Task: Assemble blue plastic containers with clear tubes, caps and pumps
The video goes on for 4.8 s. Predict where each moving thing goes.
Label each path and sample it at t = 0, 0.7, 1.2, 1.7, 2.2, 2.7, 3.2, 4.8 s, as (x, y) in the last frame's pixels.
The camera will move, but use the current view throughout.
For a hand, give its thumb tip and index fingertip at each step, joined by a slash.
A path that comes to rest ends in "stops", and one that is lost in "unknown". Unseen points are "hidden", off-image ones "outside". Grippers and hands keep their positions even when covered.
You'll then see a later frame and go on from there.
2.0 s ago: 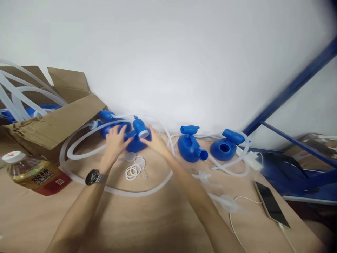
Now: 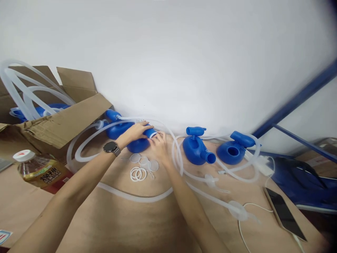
blue plastic container: (138, 145) (139, 144) (142, 141) (142, 141) (144, 145) (147, 142) (144, 143) (148, 147)
blue funnel attachment: (149, 131) (152, 132) (158, 133) (165, 133) (165, 133) (169, 149) (155, 161) (155, 161)
clear tube with cap: (79, 152) (79, 152) (101, 157) (102, 155) (88, 142) (88, 142) (82, 151) (90, 175)
left hand: (145, 135)/(152, 126) (146, 137)/(155, 127) (145, 127)/(147, 126) (142, 127)/(142, 128) (153, 138)/(153, 130) (147, 133)/(147, 126) (131, 149)/(125, 142) (126, 158)/(125, 141)
right hand: (149, 138)/(148, 141) (148, 136)/(152, 126) (153, 138)/(157, 128) (159, 137)/(161, 130) (159, 137)/(162, 130) (161, 155)/(162, 145) (143, 143)/(142, 136) (143, 136)/(145, 136)

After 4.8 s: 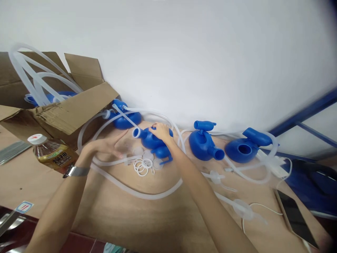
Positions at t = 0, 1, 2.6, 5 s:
blue plastic container: (153, 139) (159, 128) (216, 144) hidden
blue container with funnel attachment: (203, 145) (203, 145) (203, 145) (193, 143)
clear tube with cap: (97, 162) (92, 153) (92, 147) (103, 149)
left hand: (131, 148)/(130, 131) (148, 155)/(147, 153) (134, 163)/(134, 155) (201, 133)/(208, 124)
right hand: (149, 127)/(151, 128) (164, 113)/(164, 123) (215, 132)/(215, 131) unknown

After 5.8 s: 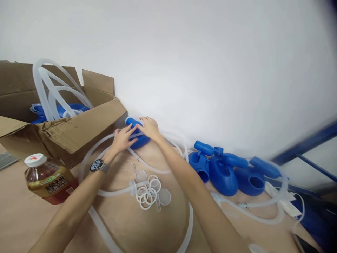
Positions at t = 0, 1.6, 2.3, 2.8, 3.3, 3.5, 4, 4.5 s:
blue funnel attachment: (134, 124) hidden hidden (140, 121) (139, 122) (139, 121) (139, 122) (147, 120)
long clear tube with cap: (108, 239) (108, 239) (101, 228) (119, 145) (119, 146) (119, 146) (99, 225) outside
left hand: (136, 137)/(136, 127) (132, 126)/(131, 131) (116, 131)/(121, 127) (127, 132)/(127, 132) (130, 132)/(124, 138) (130, 131)/(123, 137) (127, 129)/(121, 137) (161, 182)/(151, 186)

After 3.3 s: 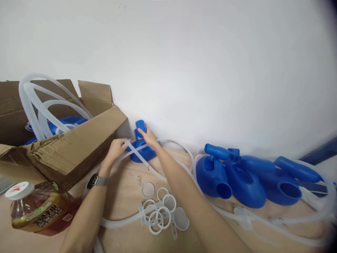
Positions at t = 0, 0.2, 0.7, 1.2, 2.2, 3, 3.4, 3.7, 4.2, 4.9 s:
blue funnel attachment: (141, 128) (141, 127) (140, 128) (148, 126) (164, 191) (170, 179) (161, 189) (175, 185) (160, 190) (160, 196)
long clear tube with cap: (120, 157) (119, 158) outside outside stops
translucent round cap: hidden hidden hidden (140, 120) (132, 174) (136, 191) (131, 194) (127, 196) stops
left hand: (131, 140)/(126, 148) (131, 140)/(123, 148) (128, 138)/(121, 148) (171, 202)/(159, 207) (153, 200)/(145, 175) (149, 183)/(148, 182) (149, 196)/(140, 207) (152, 206)/(142, 219) (152, 204)/(143, 196) (147, 204)/(137, 215)
right hand: (138, 128)/(142, 126) (138, 128)/(143, 126) (138, 128)/(142, 126) (147, 134)/(147, 119) (156, 207)/(158, 166) (169, 193)/(171, 164) (160, 201)/(159, 170) (177, 199)/(173, 168) (159, 201)/(157, 169) (183, 176)/(176, 190)

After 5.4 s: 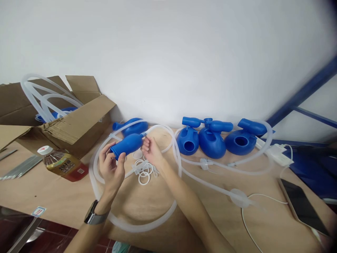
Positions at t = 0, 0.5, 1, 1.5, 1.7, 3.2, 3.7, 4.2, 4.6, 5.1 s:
blue funnel attachment: (127, 145) (128, 155) (127, 160) (116, 178) (106, 152) (140, 113) stops
long clear tube with cap: (138, 229) (137, 226) (136, 210) (138, 185) (137, 189) (135, 196) stops
left hand: (123, 152)/(120, 161) (129, 165)/(124, 174) (115, 163)/(110, 163) (113, 188)/(105, 177) (104, 163)/(93, 151) unknown
right hand: (145, 135)/(149, 142) (152, 129)/(150, 134) (135, 120)/(141, 127) (143, 114)/(148, 121) (142, 119)/(142, 124) (146, 148)/(142, 141) (180, 193)/(177, 175) (173, 188)/(170, 174) (150, 178)/(150, 170) (159, 178)/(158, 176)

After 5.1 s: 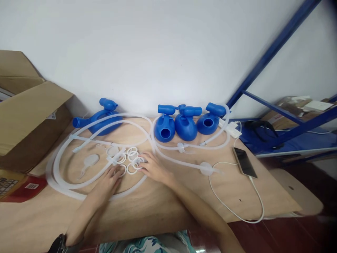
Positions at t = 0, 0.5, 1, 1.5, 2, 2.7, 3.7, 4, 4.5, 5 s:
blue container with funnel attachment: (209, 122) (209, 122) (209, 122) (209, 121) (208, 122) (206, 123) (201, 171) (184, 192) (171, 186) (172, 174)
clear tube with pump: (218, 134) (218, 134) (218, 134) (218, 134) (218, 134) (232, 117) (228, 140) stops
white plastic ring: hidden (132, 151) (139, 152) (138, 156) (138, 158) (142, 161) (157, 187) (162, 215) (150, 199) (141, 160)
left hand: (120, 176)/(124, 173) (124, 165)/(123, 167) (138, 155)/(137, 151) (138, 156)/(135, 149) (139, 159)/(138, 151) (142, 163)/(140, 153) (152, 195)/(151, 173) (158, 230)/(163, 217) (150, 206)/(144, 192) (142, 167)/(142, 153)
right hand: (139, 170)/(138, 168) (140, 162)/(140, 144) (148, 169)/(142, 155) (213, 109)/(220, 102) (210, 111)/(215, 106) (207, 112)/(215, 104) (211, 150)/(225, 149) (189, 170)/(202, 156) (172, 172)/(180, 147) (187, 180)/(184, 141)

